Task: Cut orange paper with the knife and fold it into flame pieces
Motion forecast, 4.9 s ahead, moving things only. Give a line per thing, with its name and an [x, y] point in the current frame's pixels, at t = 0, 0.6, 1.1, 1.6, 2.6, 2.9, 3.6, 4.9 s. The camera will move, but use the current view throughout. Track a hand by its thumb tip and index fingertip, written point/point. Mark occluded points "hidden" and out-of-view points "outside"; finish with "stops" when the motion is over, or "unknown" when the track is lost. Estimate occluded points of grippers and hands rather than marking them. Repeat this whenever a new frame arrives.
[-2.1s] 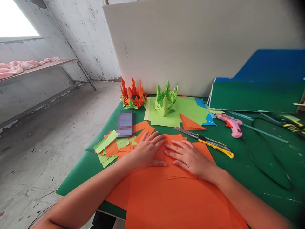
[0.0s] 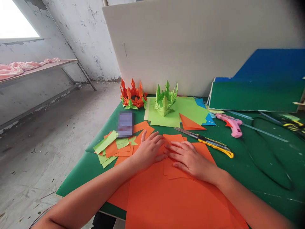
folded orange paper piece: [168, 150] [168, 150] [169, 150] [172, 150] [172, 149] [173, 150] [169, 149] [177, 153]
left hand: [167, 155]/[167, 145] [167, 153]/[167, 144] [165, 154]/[168, 141] [165, 154]/[169, 141] [161, 155]/[171, 150] [167, 153]/[172, 151] [153, 134]/[155, 137] [159, 141]/[165, 142]
right hand: [173, 163]/[165, 154] [173, 164]/[165, 152] [171, 162]/[171, 150] [186, 153]/[190, 162] [174, 152]/[173, 144] [177, 147]/[178, 151] [179, 150]/[182, 155] [185, 146]/[183, 145]

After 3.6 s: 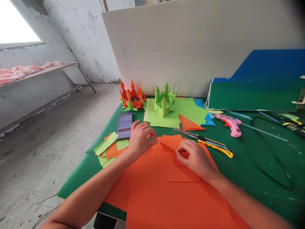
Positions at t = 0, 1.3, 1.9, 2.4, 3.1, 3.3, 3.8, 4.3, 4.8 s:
folded orange paper piece: [169, 150] [176, 153] [168, 150] [167, 146] [169, 145] stops
left hand: [153, 135]/[155, 138] [159, 142]/[165, 143] [167, 149]/[170, 147] [163, 140]/[165, 143] [162, 147]/[170, 150] stops
right hand: [179, 151]/[182, 156] [185, 147]/[182, 145] [178, 155]/[176, 157] [174, 149]/[181, 153] [182, 146]/[174, 146] [185, 151]/[171, 151] stops

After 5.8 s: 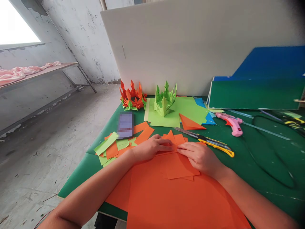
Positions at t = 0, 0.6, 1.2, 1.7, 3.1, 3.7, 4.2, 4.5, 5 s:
yellow and black utility knife: [206, 139] [206, 139] [206, 139] [206, 139] [201, 145] [201, 147] [199, 151] [200, 152] [196, 153]
left hand: [161, 147]/[175, 151] [164, 147]/[175, 152] [162, 151]/[169, 157] [166, 149]/[173, 155] [167, 153]/[169, 152] [165, 146]/[174, 149] stops
right hand: [189, 151]/[177, 151] [184, 154]/[172, 155] [176, 159]/[157, 156] [177, 156]/[165, 156] [189, 146]/[182, 143] [190, 148]/[182, 147] [194, 151]/[184, 148] [191, 151]/[182, 150] [186, 152]/[178, 154]

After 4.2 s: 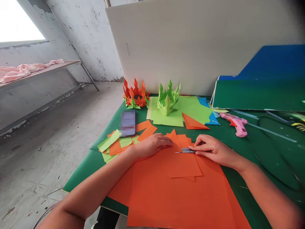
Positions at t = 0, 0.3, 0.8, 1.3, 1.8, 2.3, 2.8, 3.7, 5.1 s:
yellow and black utility knife: [203, 150] [203, 151] [199, 152] [192, 155] [186, 156] [201, 138] [207, 142] stops
folded orange paper piece: [173, 144] [174, 143] [174, 143] [174, 142] [174, 142] [173, 142] [176, 145] [179, 141] [196, 120]
orange paper strip: hidden hidden hidden hidden hidden hidden [163, 152] [155, 129] [150, 130]
left hand: [168, 145]/[176, 148] [169, 145]/[176, 148] [168, 145]/[177, 147] [169, 145]/[177, 148] [169, 145]/[177, 148] [171, 156]/[176, 145] [171, 158]/[181, 149] [146, 136]/[158, 132] [166, 147]/[170, 143]
right hand: [196, 150]/[187, 148] [193, 150]/[184, 149] [188, 151]/[181, 152] [181, 153]/[175, 155] [179, 156]/[171, 156] [197, 137]/[190, 131] [186, 144]/[175, 135] [183, 144]/[175, 136] [197, 132]/[202, 119]

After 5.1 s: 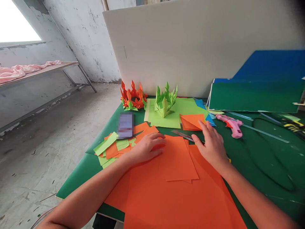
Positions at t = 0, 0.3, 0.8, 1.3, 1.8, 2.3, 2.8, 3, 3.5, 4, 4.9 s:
small rectangular orange paper sheet: [180, 159] [180, 159] [180, 159] [180, 158] [180, 158] [181, 158] [177, 153] [174, 147] stops
left hand: [163, 149]/[167, 146] [165, 156]/[168, 146] [165, 156]/[167, 144] [165, 155]/[165, 144] [165, 156]/[165, 146] [167, 155]/[169, 148] [167, 159]/[170, 157] [167, 158]/[170, 157] [166, 158]/[167, 154] [163, 158]/[165, 155] [162, 157]/[166, 155]
right hand: [194, 134]/[198, 122] [187, 143]/[182, 132] [180, 149]/[181, 142] [181, 147]/[180, 141] [181, 147]/[178, 140] [187, 141]/[185, 139] [184, 144]/[179, 144] [180, 149]/[174, 149] [179, 154]/[170, 155] stops

